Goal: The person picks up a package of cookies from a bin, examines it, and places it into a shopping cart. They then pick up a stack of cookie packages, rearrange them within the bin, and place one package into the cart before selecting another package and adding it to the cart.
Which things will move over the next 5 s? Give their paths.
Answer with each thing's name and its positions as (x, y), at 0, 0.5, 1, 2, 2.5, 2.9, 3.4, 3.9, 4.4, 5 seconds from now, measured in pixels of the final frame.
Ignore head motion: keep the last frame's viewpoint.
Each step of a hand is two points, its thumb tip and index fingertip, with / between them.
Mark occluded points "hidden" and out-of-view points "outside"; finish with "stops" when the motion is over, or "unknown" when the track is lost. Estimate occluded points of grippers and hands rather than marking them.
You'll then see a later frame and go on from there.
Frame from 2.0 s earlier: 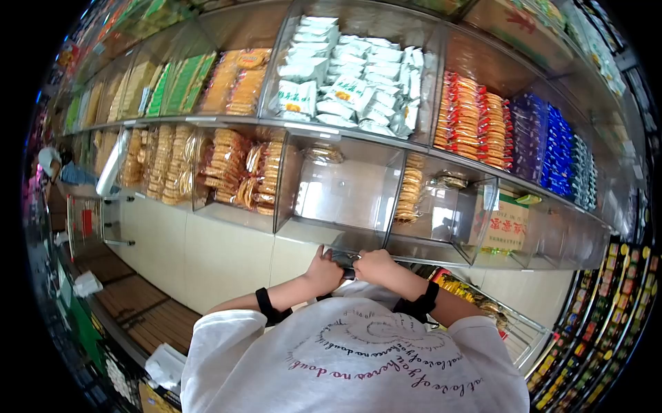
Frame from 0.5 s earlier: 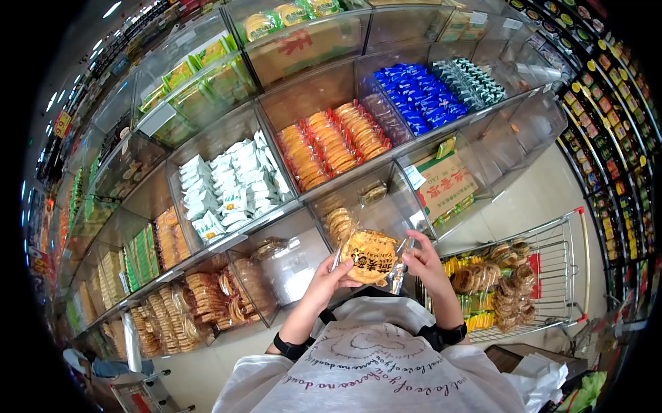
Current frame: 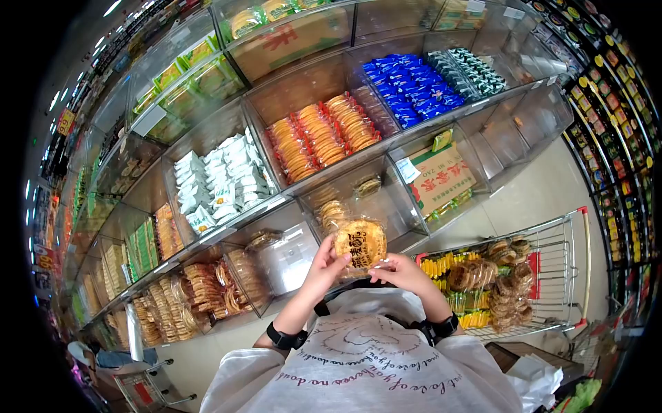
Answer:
round oat cookie in clear wrapper: (458, 277) (458, 277) (458, 277) (466, 276) (462, 276) (459, 276) (476, 254) (414, 247) (408, 246) (395, 226)
left hand: (348, 252)/(342, 231) (356, 253)/(357, 243) (352, 249)/(352, 237) (376, 264)/(378, 252) (568, 347)/(590, 340) unknown
right hand: (374, 268)/(372, 264) (444, 295)/(444, 288) (453, 336)/(453, 332) (463, 285)/(469, 285) (455, 283)/(461, 284) (453, 282)/(455, 283) (484, 264)/(483, 264) (453, 223)/(443, 222) (449, 230)/(444, 232) (414, 259)/(416, 245)

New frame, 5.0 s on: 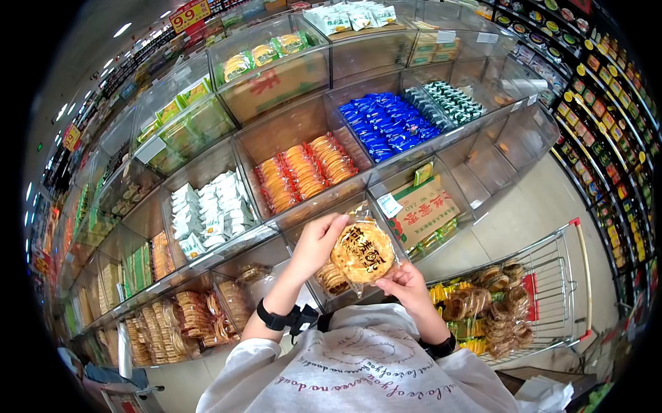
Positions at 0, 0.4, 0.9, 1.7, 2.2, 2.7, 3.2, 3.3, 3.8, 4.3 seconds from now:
round oat cookie in clear wrapper: (363, 252) (360, 245) (361, 245) (377, 253) (363, 250) (392, 255) (401, 246) (401, 251) (379, 285) (397, 269)
left hand: (342, 219)/(348, 226) (348, 206)/(347, 211) unknown
right hand: (381, 282)/(384, 268) (375, 278)/(374, 267) (375, 278)/(379, 272) (409, 257)/(411, 255) (386, 270)/(392, 254) (409, 269)/(394, 246) (434, 257)/(397, 241) (428, 264)/(399, 246) (396, 296)/(393, 274) (395, 293)/(403, 263)

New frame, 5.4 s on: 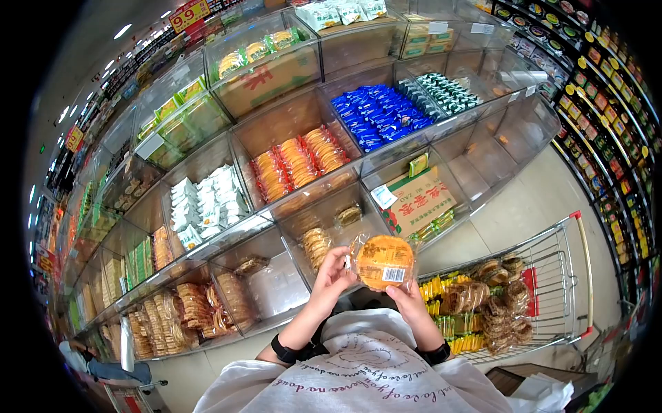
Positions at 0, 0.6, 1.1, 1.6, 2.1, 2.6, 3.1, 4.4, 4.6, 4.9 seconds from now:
round oat cookie in clear wrapper: (385, 263) (390, 257) (397, 247) (368, 258) (363, 266) (378, 249) (340, 264) (338, 275) stops
left hand: (356, 270)/(350, 246) (358, 262)/(357, 242) (376, 274)/(362, 233) (357, 264)/(365, 256) (341, 265)/(355, 260) (353, 269)/(354, 245) (339, 266)/(337, 251) (334, 283)/(333, 277) (336, 285)/(334, 278) (340, 281)/(340, 268)
right hand: (385, 287)/(391, 258) (389, 282)/(391, 260) (394, 272)/(408, 247) (371, 292)/(378, 258) (395, 273)/(400, 252) (376, 279)/(377, 267) (389, 286)/(386, 276) (433, 322)/(432, 319) (448, 318)/(452, 316) (458, 308)/(465, 306)

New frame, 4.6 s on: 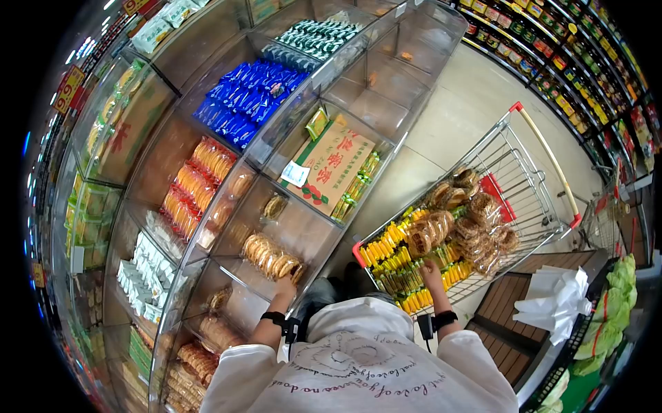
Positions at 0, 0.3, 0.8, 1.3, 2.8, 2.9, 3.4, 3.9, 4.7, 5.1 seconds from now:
round oat cookie in clear wrapper: (293, 271) (289, 268) (288, 270) (290, 270) (278, 275) stops
round oat cookie in clear wrapper: (419, 240) (422, 238) (420, 239) (423, 239) (236, 306) (236, 308) (219, 308) (209, 298) (211, 301) (217, 302)
left hand: (296, 282)/(291, 275) (296, 278)/(290, 265) (295, 279)/(297, 270) (295, 280)/(275, 261) (222, 317)/(243, 303) (218, 318)/(240, 305) (206, 315)/(220, 303) (205, 315)/(196, 287) (214, 319)/(197, 288) (221, 318)/(204, 286)
right hand: (419, 264)/(423, 259) (427, 247)/(433, 242) (421, 250)/(426, 249) (430, 254)/(433, 251) (283, 285)/(281, 286) (275, 290)/(275, 290) (250, 298)/(253, 300) (250, 315)/(253, 320) (251, 312)/(251, 314) (256, 300)/(259, 311)

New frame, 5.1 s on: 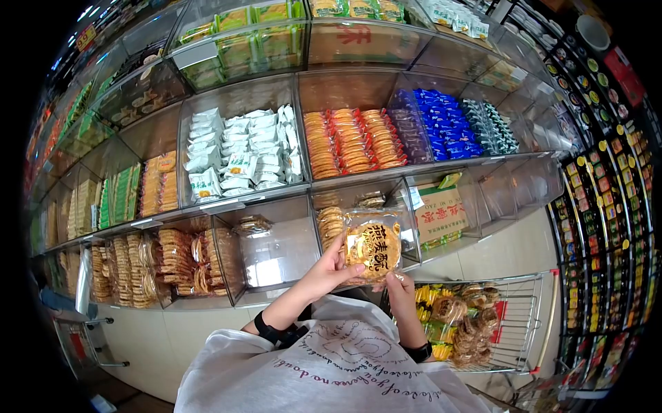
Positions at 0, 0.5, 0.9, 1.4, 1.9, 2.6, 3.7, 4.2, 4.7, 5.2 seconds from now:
round oat cookie in clear wrapper: (371, 249) (369, 253) (381, 254) (390, 247) (392, 248) (398, 247) (414, 240) (416, 238) (404, 237) (401, 263)
left hand: (363, 264)/(353, 224) (359, 274)/(352, 227) (369, 278)/(367, 230) (382, 273)/(376, 226) (388, 273)/(379, 224) (394, 273)/(382, 226) (406, 244)/(415, 246) (410, 244)/(418, 242) (405, 251)/(404, 241) (384, 272)/(411, 255)
right hand: (389, 271)/(378, 279) (383, 276)/(374, 286) (394, 275)/(383, 284) (402, 269)/(393, 279) (405, 268)/(396, 277) (413, 264)/(402, 274) (432, 258)/(431, 259) (439, 247)/(437, 242) (431, 242)/(426, 238) (429, 247)/(408, 246)

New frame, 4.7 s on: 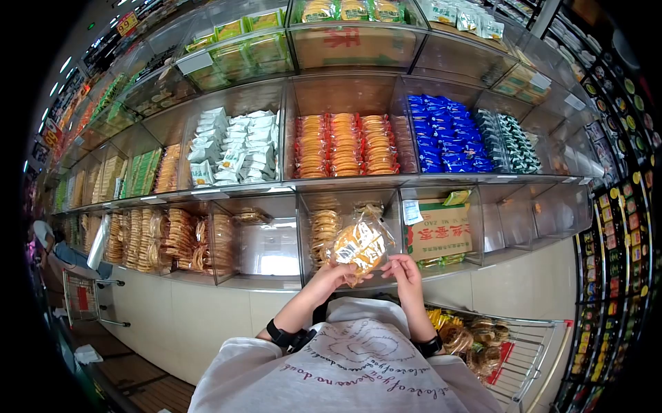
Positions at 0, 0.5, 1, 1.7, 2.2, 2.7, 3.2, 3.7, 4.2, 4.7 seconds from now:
round oat cookie in clear wrapper: (359, 249) (356, 276) (340, 269) (326, 209) (323, 206) (323, 205) (318, 207) (326, 226) (325, 227) (338, 225)
left hand: (354, 264)/(362, 254) (336, 281)/(362, 270) (336, 271)/(342, 259) (322, 213)/(325, 203) (314, 207)/(318, 200) (315, 206)/(319, 201) (316, 206)/(318, 201) (315, 248)/(321, 235) (328, 228)/(329, 210) (331, 238)/(335, 222)
right hand: (394, 261)/(390, 256) (392, 266)/(373, 260) (357, 282)/(361, 269) (387, 325)/(385, 317) (392, 331)/(389, 324) (384, 336)/(382, 330) (382, 341)/(379, 335) (413, 371)/(410, 368) (445, 354)/(448, 355) (453, 335)/(467, 332)

